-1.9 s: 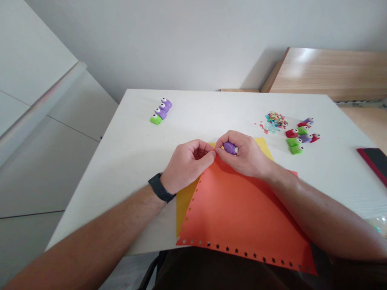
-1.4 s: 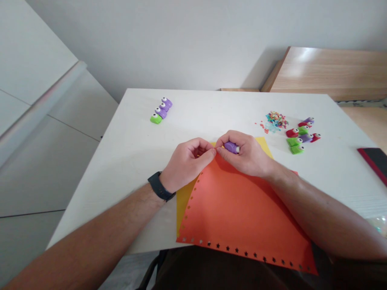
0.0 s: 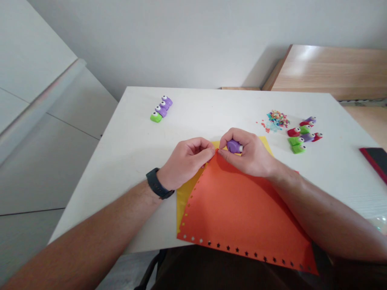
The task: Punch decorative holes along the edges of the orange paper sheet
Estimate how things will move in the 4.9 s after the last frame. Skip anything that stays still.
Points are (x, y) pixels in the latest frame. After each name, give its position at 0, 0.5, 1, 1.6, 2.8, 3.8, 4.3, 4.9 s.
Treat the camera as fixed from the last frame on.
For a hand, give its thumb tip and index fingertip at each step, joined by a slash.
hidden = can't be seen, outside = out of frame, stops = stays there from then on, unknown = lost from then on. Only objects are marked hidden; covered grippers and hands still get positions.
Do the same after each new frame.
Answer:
right hand: (222, 152)/(222, 149) (220, 154)/(221, 152) (222, 155)/(221, 154) (220, 155)/(220, 155) stops

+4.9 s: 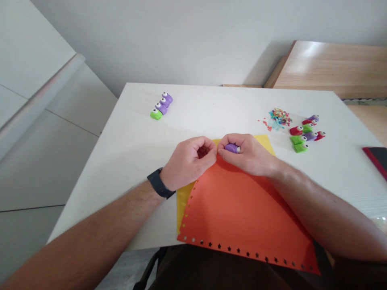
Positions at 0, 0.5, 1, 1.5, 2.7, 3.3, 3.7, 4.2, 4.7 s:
right hand: (222, 153)/(220, 155) (222, 154)/(220, 156) (220, 148)/(217, 147) (220, 148)/(221, 151) stops

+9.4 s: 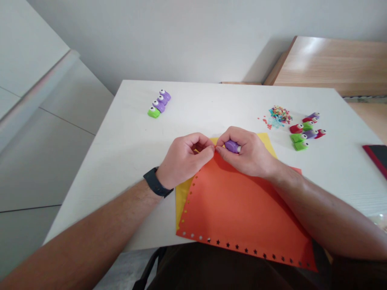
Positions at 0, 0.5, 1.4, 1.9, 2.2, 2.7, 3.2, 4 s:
orange paper sheet: (242, 204) (243, 203) (241, 204) (242, 202) (244, 203) (244, 204) (245, 205) (249, 211)

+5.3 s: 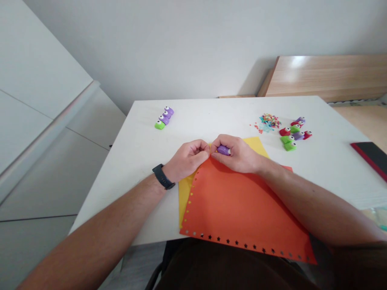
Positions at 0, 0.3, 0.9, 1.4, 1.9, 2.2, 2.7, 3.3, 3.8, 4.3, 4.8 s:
right hand: (214, 155)/(213, 153) (214, 155)/(213, 153) (214, 153)/(213, 153) (214, 153)/(213, 153) (214, 152)/(213, 152) stops

